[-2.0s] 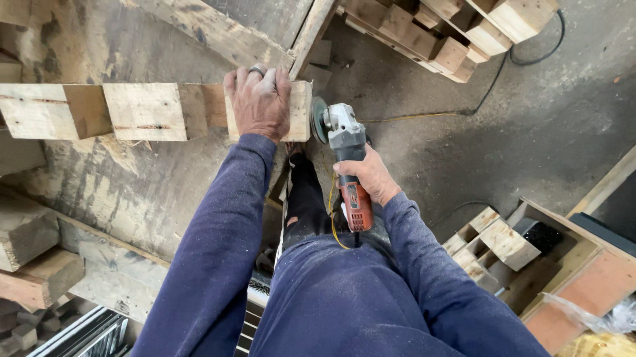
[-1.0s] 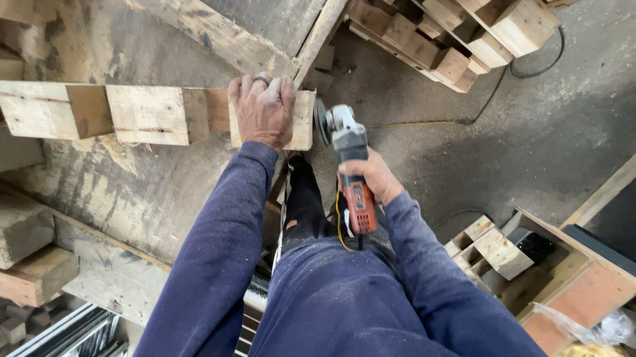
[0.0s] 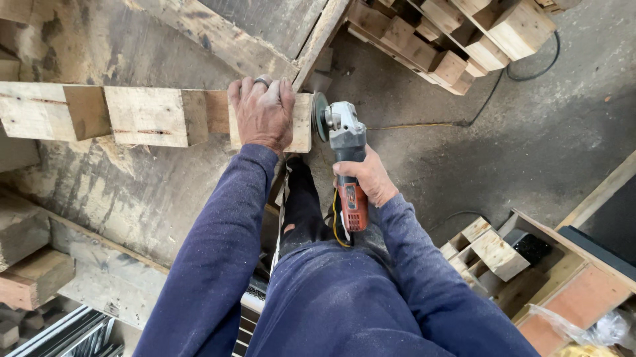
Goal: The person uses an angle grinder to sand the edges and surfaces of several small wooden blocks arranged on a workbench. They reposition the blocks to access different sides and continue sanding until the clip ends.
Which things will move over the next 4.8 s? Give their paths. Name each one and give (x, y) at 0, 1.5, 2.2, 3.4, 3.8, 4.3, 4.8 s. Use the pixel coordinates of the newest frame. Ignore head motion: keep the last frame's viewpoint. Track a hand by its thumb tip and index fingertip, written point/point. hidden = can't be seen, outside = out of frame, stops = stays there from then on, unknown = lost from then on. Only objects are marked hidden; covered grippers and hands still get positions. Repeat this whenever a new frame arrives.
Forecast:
orange and gray angle grinder: (349, 159) (351, 169) (352, 164) (348, 177) (348, 184) (344, 189) (348, 179)
right hand: (338, 167)/(342, 151) (338, 179)/(343, 163) (341, 174)/(345, 157) (339, 188)/(342, 176) (338, 196)/(341, 180) (335, 196)/(336, 178) (334, 189)/(339, 173)

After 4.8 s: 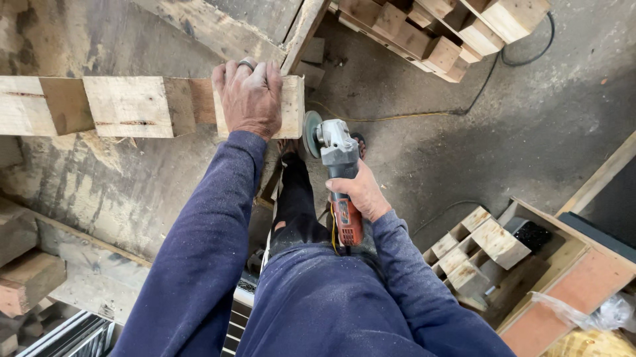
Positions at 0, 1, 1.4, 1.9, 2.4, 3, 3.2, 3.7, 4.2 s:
orange and gray angle grinder: (342, 173) (343, 147) (344, 145) (345, 152) (344, 151) (347, 178) (347, 162) (351, 177) (376, 155)
left hand: (275, 64)/(268, 79) (276, 69)/(271, 80) (276, 69)/(272, 83) (276, 71)/(271, 83) (281, 72)/(274, 82) (280, 72)/(272, 83) (280, 71)/(272, 82) (284, 72)/(276, 81) (327, 253)/(325, 205)
right hand: (328, 183)/(333, 166) (331, 158)/(336, 139) (331, 154)/(336, 136) (334, 162)/(335, 150) (336, 161)/(338, 150) (340, 190)/(339, 178) (336, 168)/(336, 160) (343, 189)/(343, 177) (373, 157)/(362, 149)

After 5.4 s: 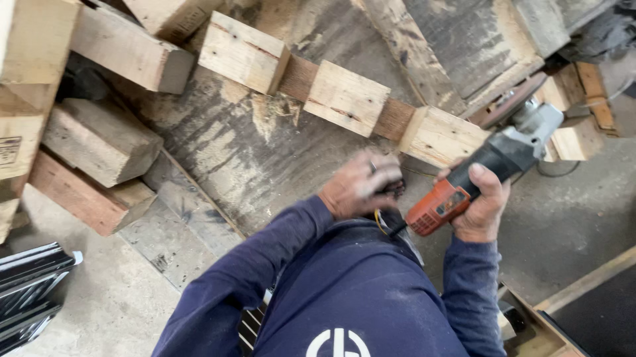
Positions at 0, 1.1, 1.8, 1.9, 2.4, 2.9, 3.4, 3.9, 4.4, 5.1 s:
orange and gray angle grinder: (489, 167) (489, 164) (540, 167) (545, 174) (522, 196) (515, 203) (528, 183) (504, 185) (475, 190) (475, 191)
wooden plank with three blocks: (346, 99) (319, 97) (324, 78) (320, 71) (342, 79) (344, 103) (383, 100) (383, 100) (348, 88) (350, 87)
left hand: (394, 207)/(399, 171) (347, 95)/(321, 39) (331, 38)/(298, 55) (317, 28)/(286, 55) (411, 145)/(418, 69) (404, 154)/(437, 96) (470, 240)/(496, 230) (489, 197)/(496, 179) (456, 82)/(433, 99) (456, 82)/(434, 102)
right hand: (476, 169)/(468, 156) (477, 170)/(462, 163) (530, 174)/(511, 166) (537, 182)/(518, 174) (517, 195)/(505, 187) (507, 200)/(492, 194) (523, 182)/(504, 180) (503, 183)/(493, 176) (470, 194)/(466, 178) (472, 193)/(463, 180)

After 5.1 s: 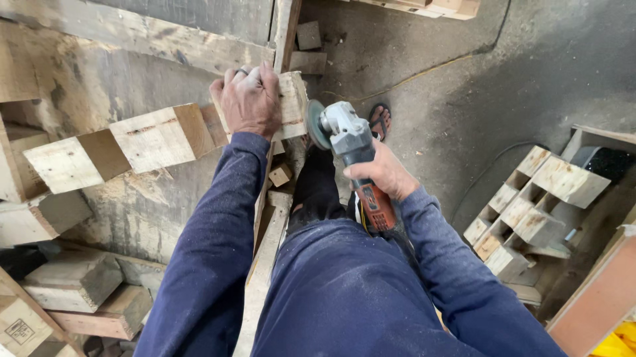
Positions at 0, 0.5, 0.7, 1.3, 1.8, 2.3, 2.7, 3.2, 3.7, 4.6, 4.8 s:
orange and gray angle grinder: (359, 160) (354, 148) (355, 148) (353, 140) (350, 131) (349, 124) (352, 128) (355, 139) (355, 150) (352, 144) (350, 132)
right hand: (348, 169)/(348, 149) (345, 160)/(346, 141) (343, 159)/(344, 139) (340, 150)/(340, 129) (342, 143)/(341, 125) (341, 140)/(341, 123) (340, 140)/(342, 123) (345, 146)/(346, 132) (348, 159)/(349, 146) (341, 154)/(343, 135) (340, 148)/(342, 131)

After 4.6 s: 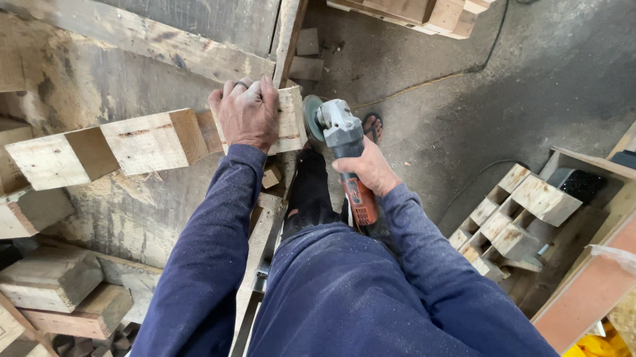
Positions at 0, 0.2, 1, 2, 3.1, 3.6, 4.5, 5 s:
orange and gray angle grinder: (348, 154) (346, 142) (348, 162) (360, 173) (357, 152) (359, 166) (355, 178) (355, 173)
right hand: (336, 164)/(339, 144) (335, 158)/(338, 141) (340, 175)/(342, 155) (350, 184)/(350, 167) (349, 162)/(347, 149) (347, 173)/(345, 160) (344, 189)/(344, 169) (346, 184)/(349, 170)

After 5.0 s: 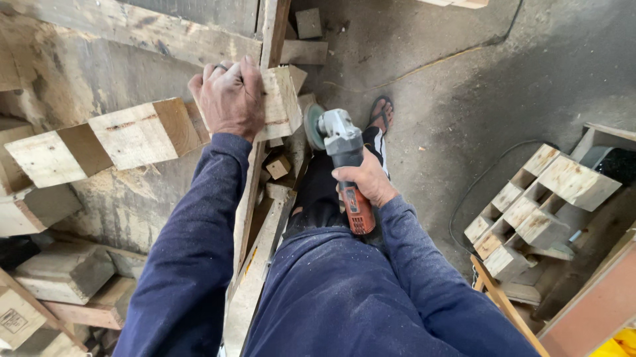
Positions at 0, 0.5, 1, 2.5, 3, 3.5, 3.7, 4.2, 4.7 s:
orange and gray angle grinder: (347, 164) (340, 169) (341, 155) (355, 175) (430, 134) (442, 148) (409, 166) (308, 188) (273, 152)
wooden plank with three blocks: (141, 134) (134, 138) (133, 135) (135, 138) (152, 174) stops
left hand: (248, 62)/(250, 93) (244, 64)/(245, 92) (245, 63)/(247, 90) (243, 61)/(247, 71) (377, 237)/(364, 193) (394, 237)/(370, 213) (390, 245)/(358, 233) (301, 262)/(278, 233) (271, 186)/(282, 160)
right hand: (336, 176)/(342, 160) (329, 180)/(332, 160) (331, 171)/(331, 144) (349, 190)/(346, 173) (428, 138)/(404, 136) (454, 144)/(425, 124) (422, 163)/(394, 133) (298, 210)/(299, 174) (261, 166)/(268, 115)

